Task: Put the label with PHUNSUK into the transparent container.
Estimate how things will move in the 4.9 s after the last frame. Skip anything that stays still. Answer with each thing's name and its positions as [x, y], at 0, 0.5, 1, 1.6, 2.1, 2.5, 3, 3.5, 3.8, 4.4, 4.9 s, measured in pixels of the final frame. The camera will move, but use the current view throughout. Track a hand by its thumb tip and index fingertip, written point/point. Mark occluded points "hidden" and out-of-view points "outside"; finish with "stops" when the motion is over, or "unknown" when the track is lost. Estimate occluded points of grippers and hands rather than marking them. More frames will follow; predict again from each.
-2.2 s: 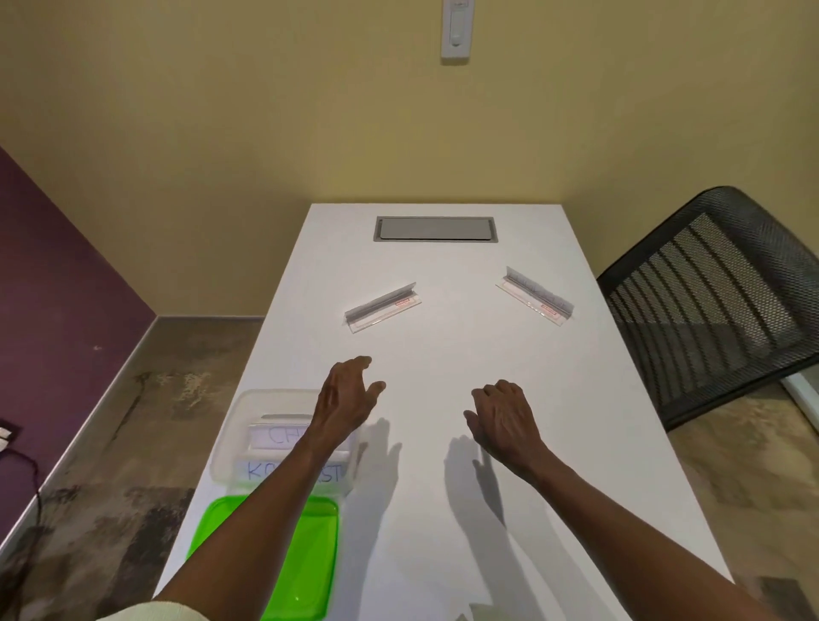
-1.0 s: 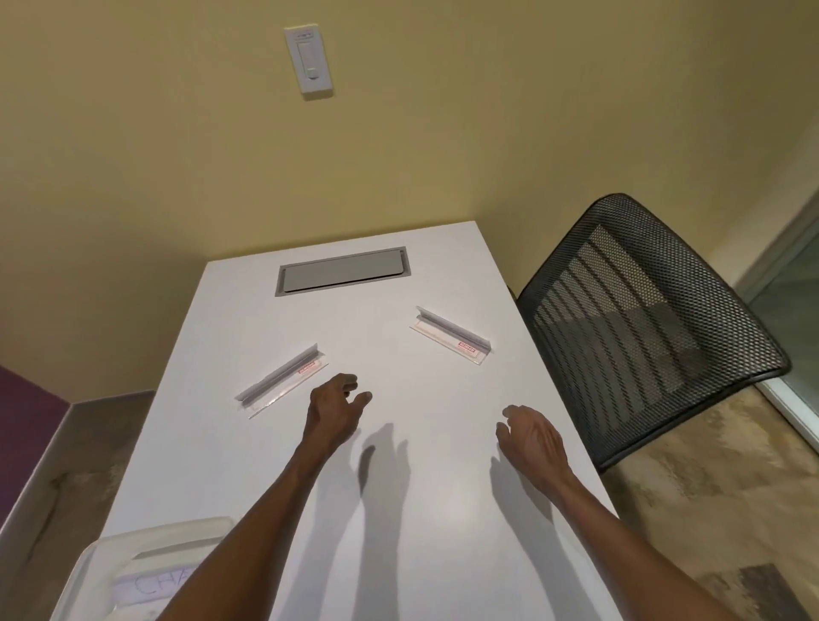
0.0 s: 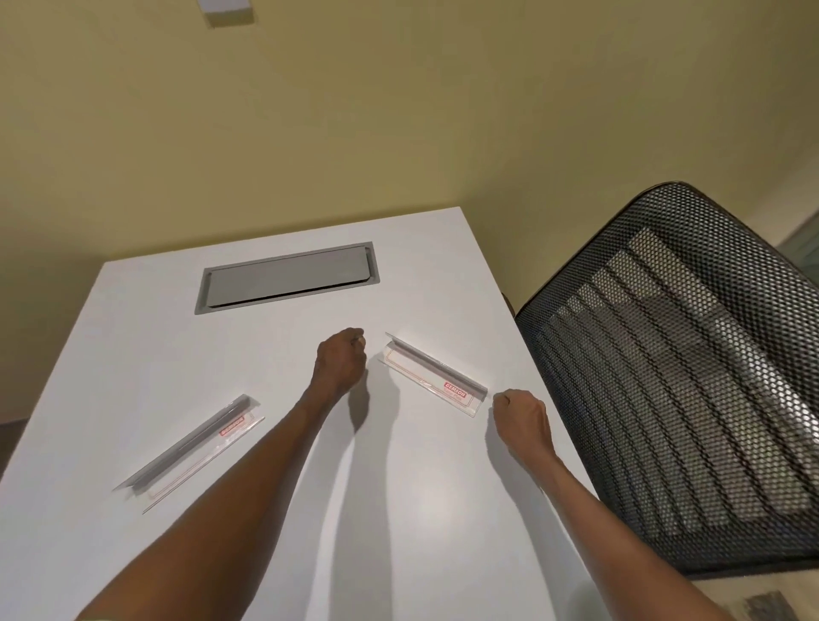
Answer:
PHUNSUK name label: [434, 375] [436, 375] [434, 385] [409, 414] [400, 450] [399, 454] [399, 455] [399, 454] [398, 453] [397, 454] [392, 463]
left hand: [354, 339]/[361, 341] [379, 329]/[379, 346] [381, 345]/[383, 354] [344, 437]/[343, 425] [335, 482]/[341, 473] [331, 481]/[338, 476] [312, 480]/[304, 481] [327, 476]/[334, 443] [327, 469]/[335, 441] [327, 451]/[336, 440] [317, 466]/[329, 448]
right hand: [507, 399]/[503, 423] [495, 393]/[485, 403] [493, 399]/[488, 398] [489, 419]/[480, 404] [478, 452]/[466, 447] [474, 461]/[468, 459] [481, 446]/[474, 452] [468, 453]/[451, 435] [465, 451]/[454, 433] [458, 439]/[458, 448] [464, 456]/[452, 444]

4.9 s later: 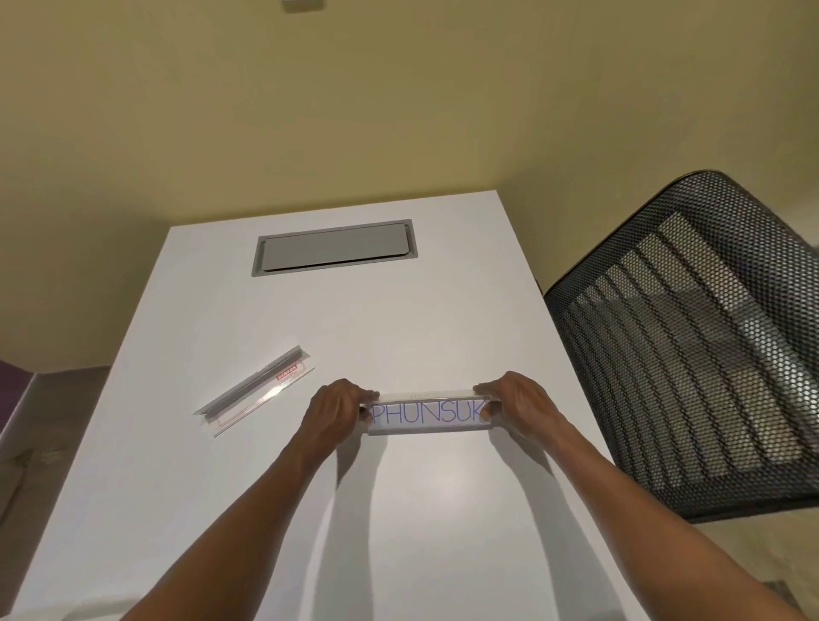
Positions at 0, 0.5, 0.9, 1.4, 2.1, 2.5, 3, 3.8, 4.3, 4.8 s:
PHUNSUK name label: [427, 412] [408, 444] [386, 486] [322, 575] outside outside outside outside outside outside
left hand: [365, 406]/[374, 394] [308, 447]/[337, 423] [271, 497]/[300, 465] [194, 600]/[218, 557] outside outside outside outside outside outside
right hand: [493, 409]/[482, 399] [494, 433]/[472, 419] [469, 480]/[457, 444] [411, 578]/[399, 532] outside outside outside outside outside outside

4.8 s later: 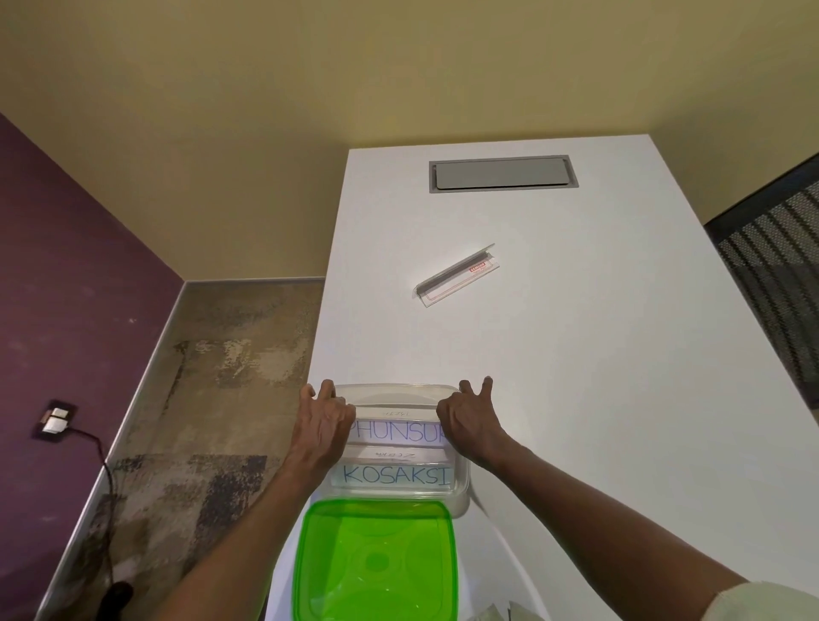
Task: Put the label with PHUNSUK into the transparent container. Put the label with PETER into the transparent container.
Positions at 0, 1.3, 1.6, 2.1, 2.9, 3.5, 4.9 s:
PETER name label: [457, 275] [457, 275] [457, 275] [457, 275] [457, 275] [457, 275] [500, 277]
left hand: [335, 422]/[336, 435] [468, 381]/[470, 383] [503, 372]/[507, 380] [499, 337]/[504, 343] [430, 301]/[443, 306] [416, 292]/[422, 294] [466, 294]/[468, 287]
right hand: [459, 408]/[455, 415] [558, 410]/[557, 405] [603, 394]/[599, 386] [609, 355]/[604, 346] [569, 289]/[566, 279] [524, 250]/[518, 247] [559, 263]/[547, 256]

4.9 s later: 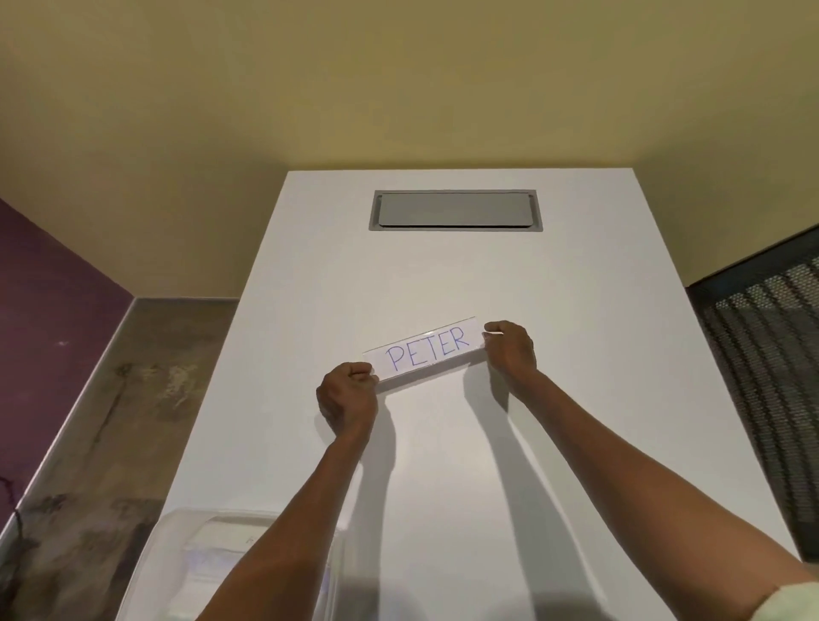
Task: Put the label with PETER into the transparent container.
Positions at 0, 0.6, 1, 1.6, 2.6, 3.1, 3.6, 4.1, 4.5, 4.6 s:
PETER name label: [426, 351] [440, 373] [442, 378] [442, 378] [444, 380] [451, 379] [431, 441] [353, 550] outside outside
left hand: [372, 381]/[374, 371] [386, 394]/[386, 389] [385, 400]/[392, 394] [378, 390]/[378, 360] [381, 381]/[392, 368] [381, 377]/[388, 357] [344, 439]/[350, 408] [253, 537]/[269, 495] [164, 603]/[182, 554] [141, 615]/[161, 564]
right hand: [496, 340]/[485, 328] [511, 378]/[507, 358] [516, 396]/[504, 387] [503, 373]/[501, 346] [502, 371]/[496, 362] [520, 371]/[508, 352] [518, 429]/[507, 420] [457, 536]/[445, 508] [363, 612]/[372, 608] outside

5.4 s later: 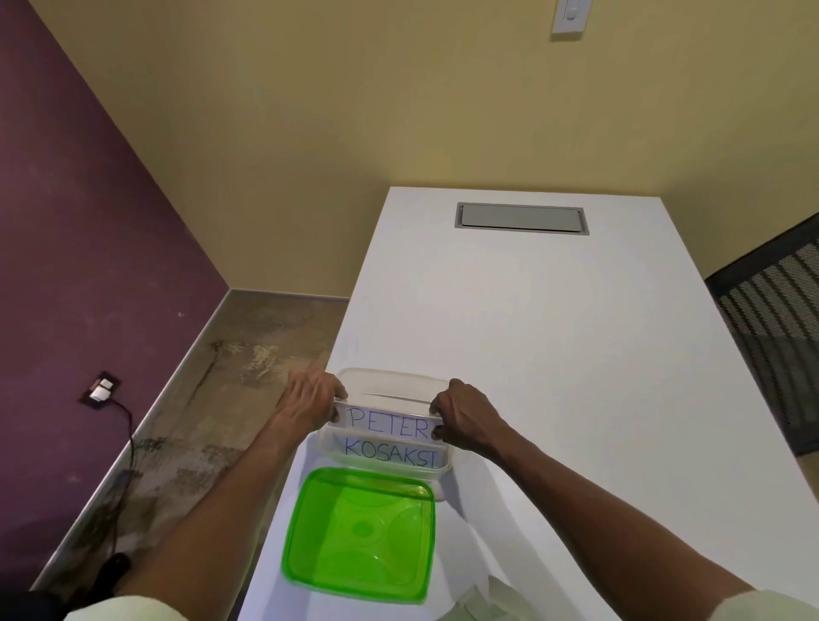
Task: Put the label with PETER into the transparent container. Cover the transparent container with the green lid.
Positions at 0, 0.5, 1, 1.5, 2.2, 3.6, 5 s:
PHUNSUK name label: [402, 421] [402, 421] [402, 421] [402, 421] [402, 421] [421, 406] [559, 398]
PETER name label: [388, 424] [387, 437] [388, 440] [388, 442] [389, 445] [414, 436] [566, 426]
transparent plastic container: [388, 426] [388, 426] [388, 426] [388, 426] [388, 426] [414, 412] [561, 406]
left hand: [337, 413]/[343, 393] [335, 426]/[342, 410] [318, 458]/[330, 433] [324, 438]/[332, 431] [341, 380]/[340, 379] [351, 387]/[350, 391] [490, 390]/[507, 390]
right hand: [435, 429]/[437, 412] [438, 437]/[440, 425] [446, 462]/[445, 442] [449, 470]/[446, 446] [440, 390]/[453, 399] [486, 412]/[484, 424] [633, 406]/[649, 421]

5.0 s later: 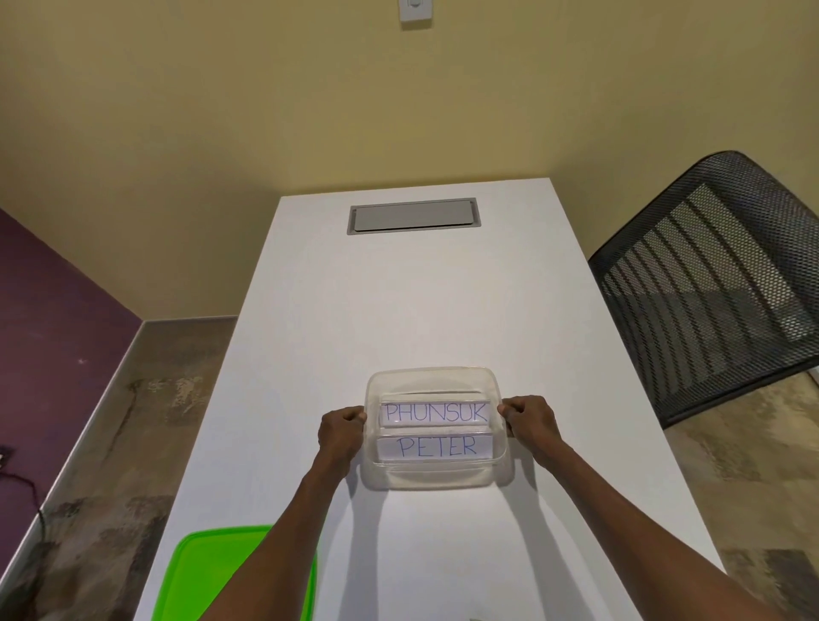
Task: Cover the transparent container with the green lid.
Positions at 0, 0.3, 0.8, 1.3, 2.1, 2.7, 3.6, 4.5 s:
green plastic lid: [224, 580] [224, 580] [224, 580] [224, 580] [231, 597] [245, 486] [375, 373] [423, 368]
left hand: [361, 419]/[372, 418] [362, 415]/[373, 414] [338, 411]/[346, 426] [227, 489]/[236, 494] [182, 566]/[166, 558] [179, 460]/[171, 445] [295, 339]/[292, 322] [300, 368]/[305, 362]
right hand: [504, 411]/[514, 427] [503, 410]/[514, 429] [507, 384]/[510, 407] [368, 443]/[375, 465] [307, 571]/[314, 574] [331, 479]/[333, 464] [481, 379]/[474, 399] [483, 383]/[490, 380]

